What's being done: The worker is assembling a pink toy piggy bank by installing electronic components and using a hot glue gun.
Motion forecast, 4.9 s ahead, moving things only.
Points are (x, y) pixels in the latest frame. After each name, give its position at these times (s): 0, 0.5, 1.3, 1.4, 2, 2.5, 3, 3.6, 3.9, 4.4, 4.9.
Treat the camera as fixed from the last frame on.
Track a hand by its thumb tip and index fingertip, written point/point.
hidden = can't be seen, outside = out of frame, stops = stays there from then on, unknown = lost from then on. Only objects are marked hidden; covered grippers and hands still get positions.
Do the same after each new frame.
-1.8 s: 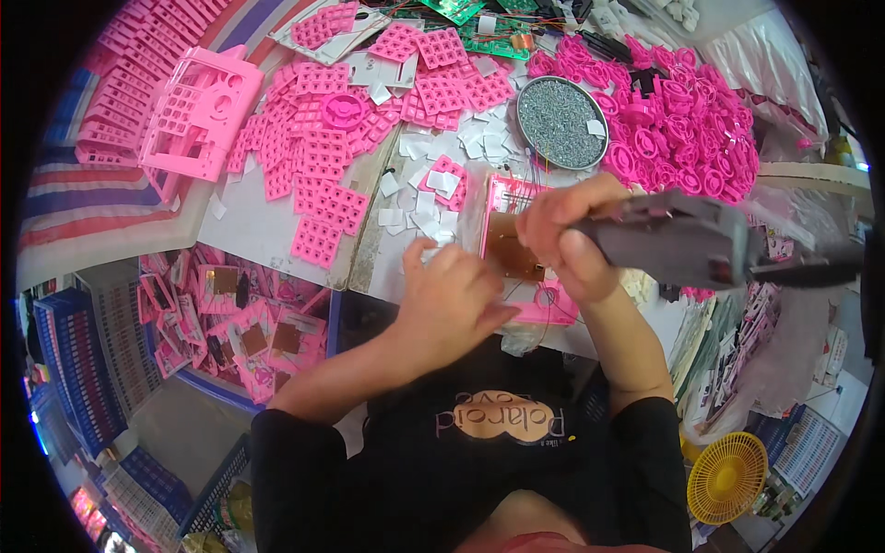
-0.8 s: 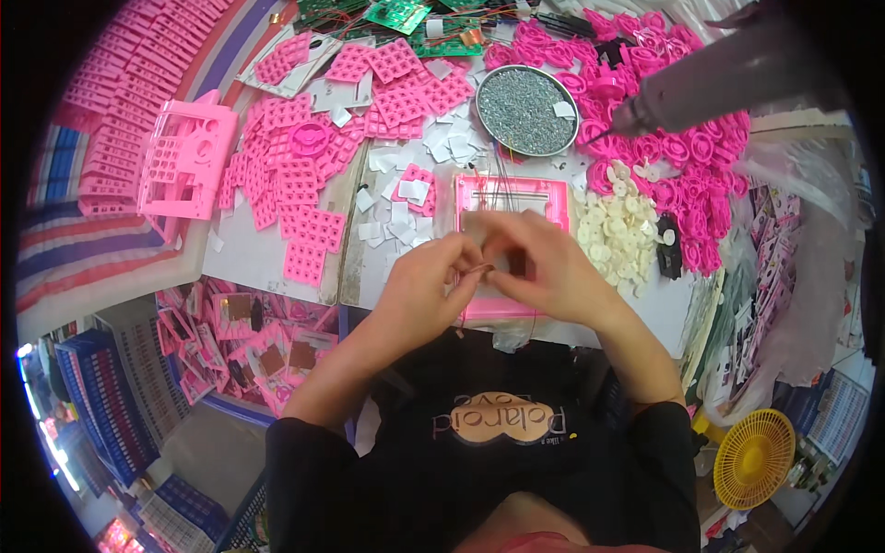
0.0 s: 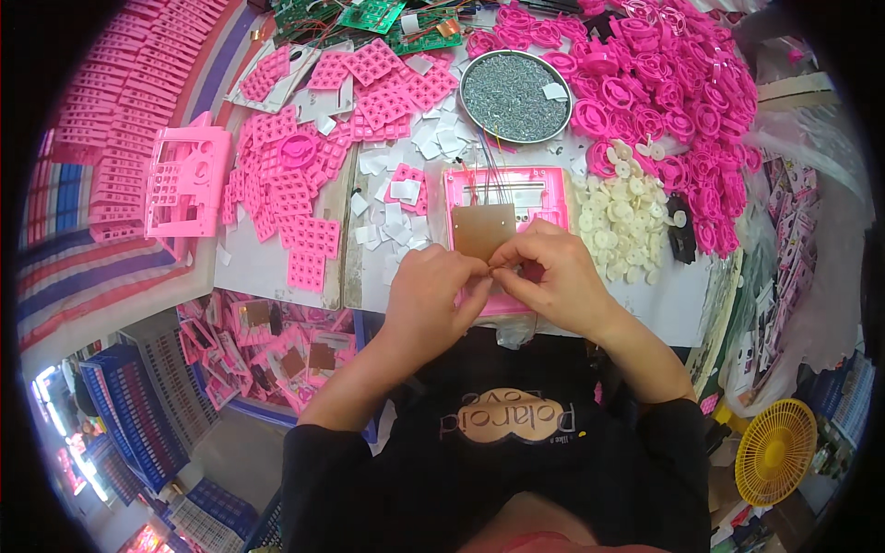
left hand: (484, 285)/(483, 274) (469, 280)/(472, 270) (480, 282)/(479, 277) (483, 282)/(481, 278) (475, 275)/(480, 258) (479, 286)/(485, 272) (461, 323)/(436, 295) (456, 283)/(469, 265) (455, 283)/(468, 273) (441, 267)/(449, 256) (475, 276)/(478, 263)
right hand: (501, 276)/(501, 264) (505, 271)/(505, 261) (505, 271)/(502, 255) (504, 287)/(500, 271) (500, 300)/(494, 285) (503, 305)/(491, 286) (505, 305)/(493, 286) (499, 317)/(489, 295) (499, 317)/(492, 297) (504, 290)/(501, 287) (501, 282)/(494, 258)

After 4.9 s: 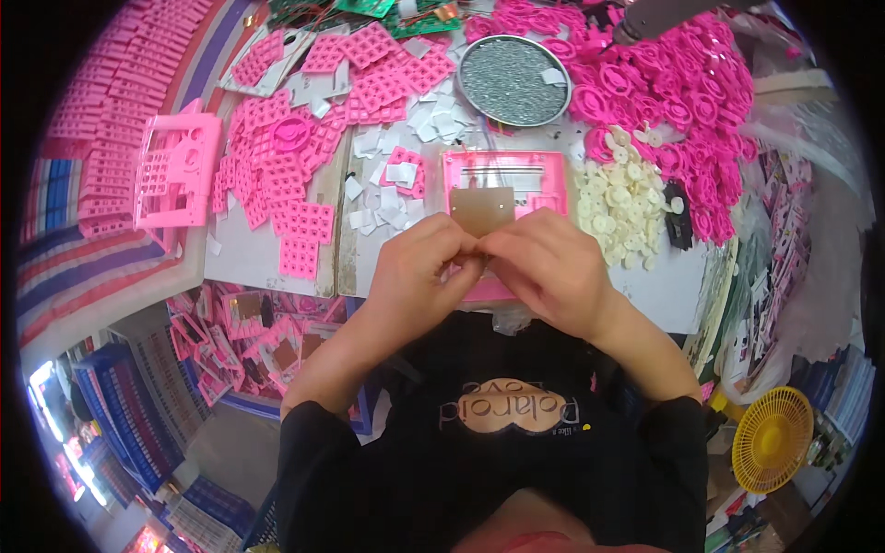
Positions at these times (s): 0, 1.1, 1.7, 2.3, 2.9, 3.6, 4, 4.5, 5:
brown circuit board with wires: (481, 213) (481, 223) (481, 223) (481, 223) (481, 224) (492, 233) (475, 235) (487, 226) (485, 231)
left hand: (472, 261)/(475, 248) (514, 307)/(524, 294) (509, 306)/(522, 294) (503, 317)/(545, 296) (505, 319)/(545, 294) (478, 224)/(483, 201) (486, 166)/(483, 148) (489, 174)/(490, 154) (495, 190)/(495, 182)
right hand: (500, 266)/(494, 241) (560, 311)/(556, 297) (552, 302)/(551, 291) (556, 303)/(553, 287) (579, 322)/(564, 295) (497, 170)/(515, 170) (498, 215)/(495, 203) (531, 176)/(529, 164) (526, 234)/(526, 224)

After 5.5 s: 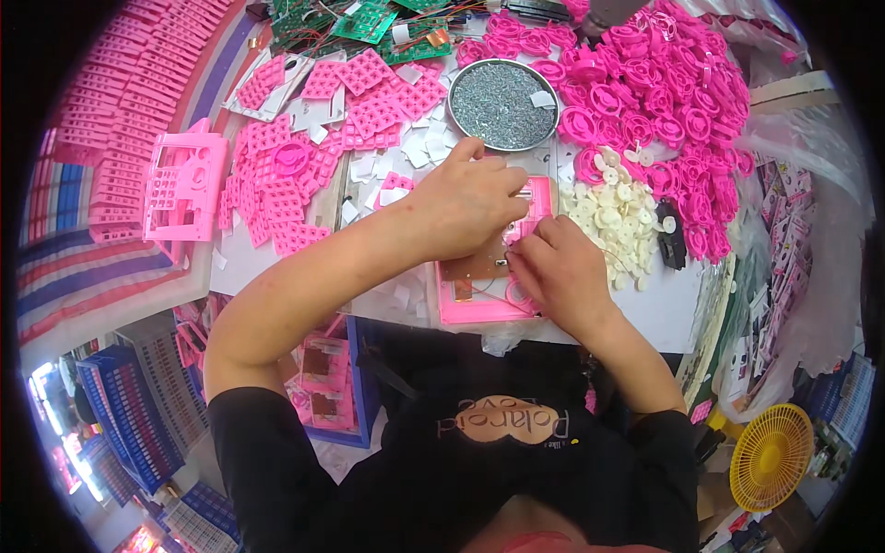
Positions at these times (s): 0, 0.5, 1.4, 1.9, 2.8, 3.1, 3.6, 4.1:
left hand: (504, 219)/(502, 214) (497, 216)/(492, 208) (498, 207)/(491, 204) (505, 197)/(499, 189) (479, 217)/(478, 204) (466, 210)/(462, 201) (467, 213)/(464, 204) (446, 201)/(445, 195)
right hand: (518, 256)/(525, 251) (524, 252)/(523, 239) (530, 250)/(521, 238) (526, 247)/(514, 223) (506, 221)/(500, 198) (520, 248)/(508, 222) outside (535, 7)/outside

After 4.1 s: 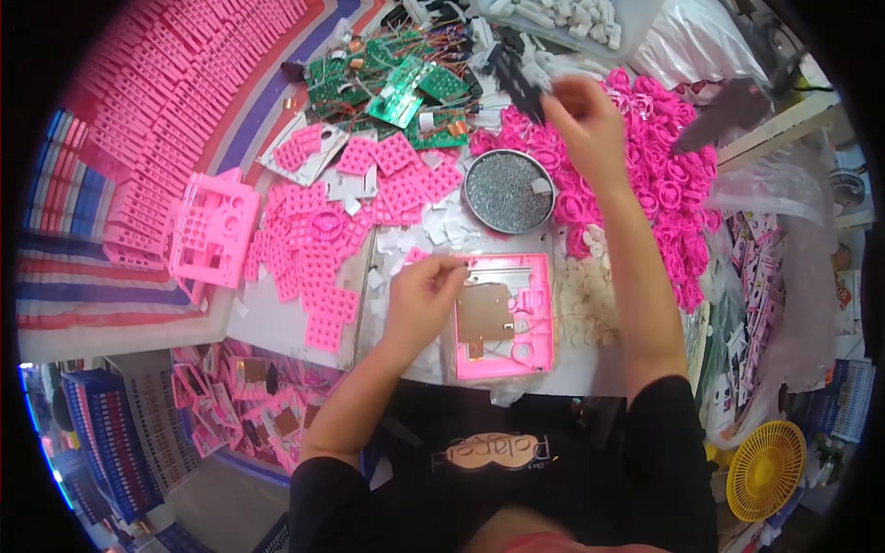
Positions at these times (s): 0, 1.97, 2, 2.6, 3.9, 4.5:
black and gray motor module: (520, 86) (507, 312) (507, 312) (505, 312) (490, 319) (503, 313)
left hand: (465, 274)/(463, 269) (490, 252)/(477, 244) (498, 232)/(485, 223) (485, 305)/(477, 297) (486, 305)/(477, 301) (491, 199)/(480, 195)
right hand: (547, 107)/(556, 92) (658, 262)/(675, 212) (709, 248)/(727, 204) (579, 299)/(607, 252) (510, 336)/(506, 302) (662, 187)/(702, 159)

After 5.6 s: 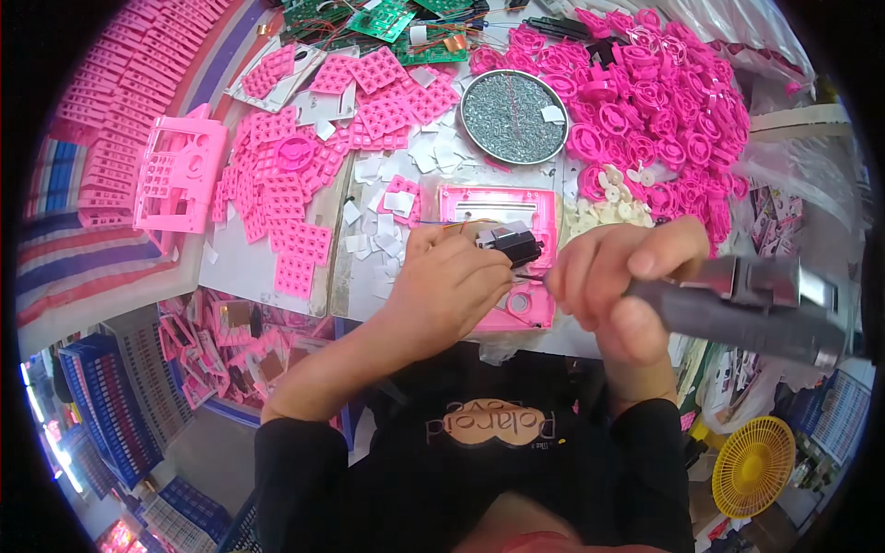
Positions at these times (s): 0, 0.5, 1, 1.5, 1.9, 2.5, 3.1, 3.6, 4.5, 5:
gray electric screwdriver: (726, 311) (703, 338) (655, 278) (646, 289) (688, 166) (688, 166) (688, 166) (688, 166) (732, 168) (728, 293)
black and gray motor module: (506, 249) (507, 252) (491, 265) (490, 266) (499, 248) (510, 205) (486, 206) (498, 207) (533, 220) (533, 220)
left hand: (497, 288)/(508, 275) (497, 291)/(491, 270) (483, 290)/(473, 253) (482, 288)/(476, 254) (473, 272)/(469, 236) (474, 264)/(465, 210) (477, 261)/(472, 211) (479, 222)/(477, 193) (524, 217)/(520, 212) (522, 278)/(523, 268)
right hand: (625, 311)/(648, 245) (556, 346)/(590, 280) (513, 273)/(530, 231) (487, 272)/(500, 249) (503, 283)/(494, 167) (530, 200)/(539, 191) (527, 220)/(511, 184) (527, 239)/(520, 194) (639, 191)/(650, 119) (627, 297)/(646, 238)

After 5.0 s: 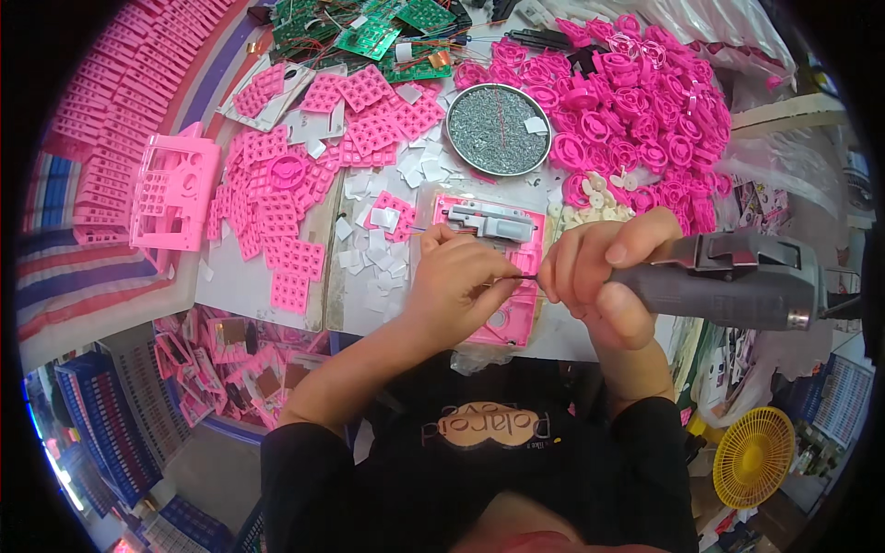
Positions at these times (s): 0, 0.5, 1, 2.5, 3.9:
gray electric screwdriver: (705, 288) (664, 193) (610, 98) (780, 79) (780, 79)
black and gray motor module: (489, 224) (509, 227) (493, 226) hidden hidden
pink piggy bank panel: (174, 192) (174, 192) (174, 192) (174, 192) (497, 217)
left hand: (511, 285)/(511, 276) (497, 241)/(504, 224) (461, 251)/(474, 219) (487, 356)/(494, 303) (470, 298)/(469, 256)
right hand: (607, 297)/(623, 241) (553, 187)/(570, 166) (566, 147)/(549, 108) (509, 272)/(519, 266) (504, 308)/(517, 202)

